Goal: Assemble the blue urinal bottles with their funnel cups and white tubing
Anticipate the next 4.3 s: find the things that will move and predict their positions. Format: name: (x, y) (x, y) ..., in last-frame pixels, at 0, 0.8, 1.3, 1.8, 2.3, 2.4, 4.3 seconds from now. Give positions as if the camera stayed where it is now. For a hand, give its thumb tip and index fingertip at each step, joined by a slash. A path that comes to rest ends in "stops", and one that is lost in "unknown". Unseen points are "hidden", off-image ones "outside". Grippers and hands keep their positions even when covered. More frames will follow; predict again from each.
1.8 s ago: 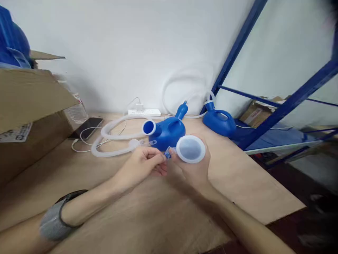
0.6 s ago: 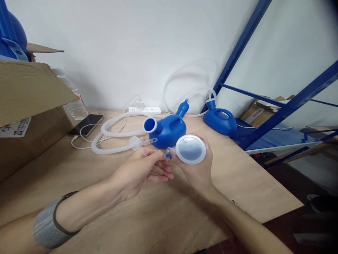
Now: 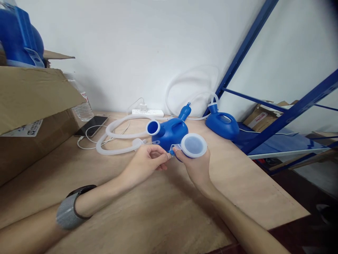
blue funnel cup with handle and white lid: (193, 147) (178, 153) (173, 156) (180, 147) (179, 149) (177, 150) (172, 149)
white corrugated tube with cap: (110, 133) (110, 133) (110, 133) (107, 129) (108, 129) (108, 128) (138, 124)
left hand: (174, 155)/(169, 161) (177, 162)/(172, 156) (174, 156)/(168, 151) (141, 154)/(139, 145) (141, 148)/(137, 138) (138, 149)/(135, 143) (130, 140)/(126, 113)
right hand: (172, 146)/(186, 141) (169, 146)/(181, 136) (174, 148)/(171, 142) (192, 131)/(177, 133) (185, 133)/(177, 133) (182, 135)/(176, 134) (178, 137)/(173, 134)

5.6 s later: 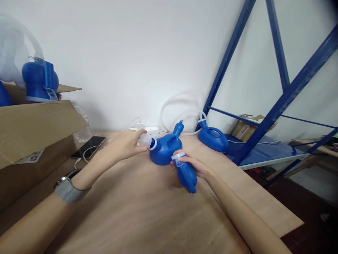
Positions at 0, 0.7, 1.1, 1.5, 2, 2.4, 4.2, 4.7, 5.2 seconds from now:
blue funnel cup with handle and white lid: (185, 173) (152, 183) (149, 181) (142, 186) stops
white corrugated tube with cap: (144, 138) (119, 144) (120, 143) (144, 143) (149, 148) (150, 148) (149, 150) (149, 149) (154, 139)
blue urinal bottle: (166, 149) (166, 149) (166, 149) (166, 152) (173, 163) (179, 169) stops
left hand: (148, 145)/(146, 133) (156, 150)/(148, 139) (155, 146)/(147, 143) (148, 150)/(141, 141) (151, 159)/(147, 146) (156, 164)/(154, 145) (155, 161)/(142, 156) (157, 163)/(140, 156) (154, 160)/(162, 148)
right hand: (177, 157)/(175, 154) (135, 170)/(135, 164) (136, 163)/(134, 159) (170, 151)/(168, 140) (169, 156)/(172, 149) (169, 164)/(165, 151) (168, 168)/(162, 156) (169, 169)/(162, 148) (170, 166)/(165, 142)

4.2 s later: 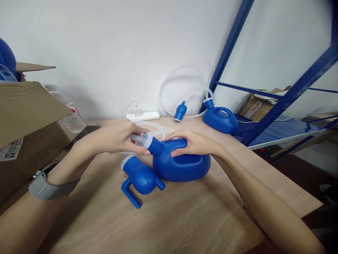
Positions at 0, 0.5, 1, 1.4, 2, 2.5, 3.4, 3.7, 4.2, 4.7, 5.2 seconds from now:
white corrugated tube with cap: (145, 138) (145, 136) (150, 124) (154, 125) (146, 123) (146, 124) (142, 124) (140, 124) (137, 125) (136, 124) (129, 124)
left hand: (152, 149)/(137, 145) (154, 152)/(135, 145) (151, 149)/(161, 134) (153, 149)/(158, 138) (156, 148)/(164, 140) (156, 154)/(159, 143) (155, 153)/(159, 143) (157, 155)/(160, 145) (156, 155)/(159, 146) (157, 155)/(159, 147) (157, 152)/(161, 145)
right hand: (169, 157)/(162, 143) (170, 157)/(161, 134) (171, 153)/(164, 127) (172, 155)/(162, 144) (172, 153)/(160, 144) (172, 154)/(159, 143) (170, 156)/(159, 145) (163, 145)/(160, 145) (163, 146)/(160, 147) (163, 144)/(160, 145) (163, 152)/(162, 155)

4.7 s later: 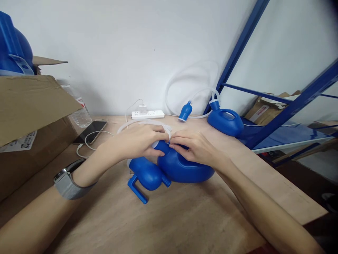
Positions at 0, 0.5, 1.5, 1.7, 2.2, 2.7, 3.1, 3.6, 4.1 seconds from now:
blue funnel cup with handle and white lid: (147, 174) (147, 174) (147, 174) (147, 174) (147, 174) (123, 170) (103, 159) (76, 159) (142, 153)
white corrugated tube with cap: (145, 122) (139, 122) (115, 126) (127, 123) (136, 86) (135, 125) (148, 126) (145, 133) (146, 131)
blue urinal bottle: (185, 164) (185, 164) (183, 158) (184, 159) (190, 159) (200, 141) stops
left hand: (164, 153)/(166, 145) (164, 150)/(169, 143) (164, 150)/(171, 141) (165, 150)/(170, 140) (166, 147)/(170, 124) (127, 169)/(120, 139) (100, 160)/(90, 132) (86, 148)/(85, 117) (151, 162)/(161, 151)
right hand: (172, 143)/(168, 144) (172, 150)/(171, 153) unknown

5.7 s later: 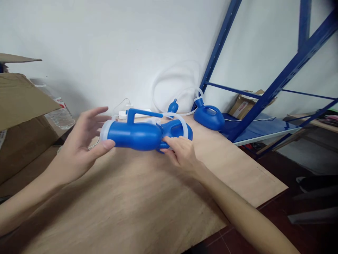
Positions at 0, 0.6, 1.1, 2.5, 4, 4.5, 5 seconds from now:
blue funnel cup with handle and white lid: (135, 135) (124, 150) (125, 152) hidden (112, 167) (113, 164) (114, 159)
white corrugated tube with cap: (172, 115) (161, 117) (160, 118) (144, 124) (145, 124) (124, 135) (136, 125)
left hand: (116, 137)/(109, 108) (131, 157)/(120, 124) (130, 158)/(122, 124) unknown
right hand: (162, 149)/(159, 142) (153, 160)/(153, 150) (159, 159)/(156, 151) (157, 160)/(159, 157) (158, 164)/(154, 154) (157, 170)/(153, 160) (157, 156)/(154, 139)

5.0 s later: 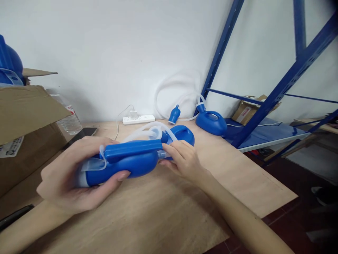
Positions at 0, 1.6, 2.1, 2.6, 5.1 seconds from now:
blue funnel cup with handle and white lid: (121, 164) hidden hidden (112, 147) hidden
white corrugated tube with cap: (140, 131) (133, 138) (144, 128) (157, 125) (136, 136)
right hand: (159, 162)/(157, 145) (162, 170)/(160, 165) (162, 158)/(160, 143) (168, 138)/(170, 128) (176, 147)/(168, 139)

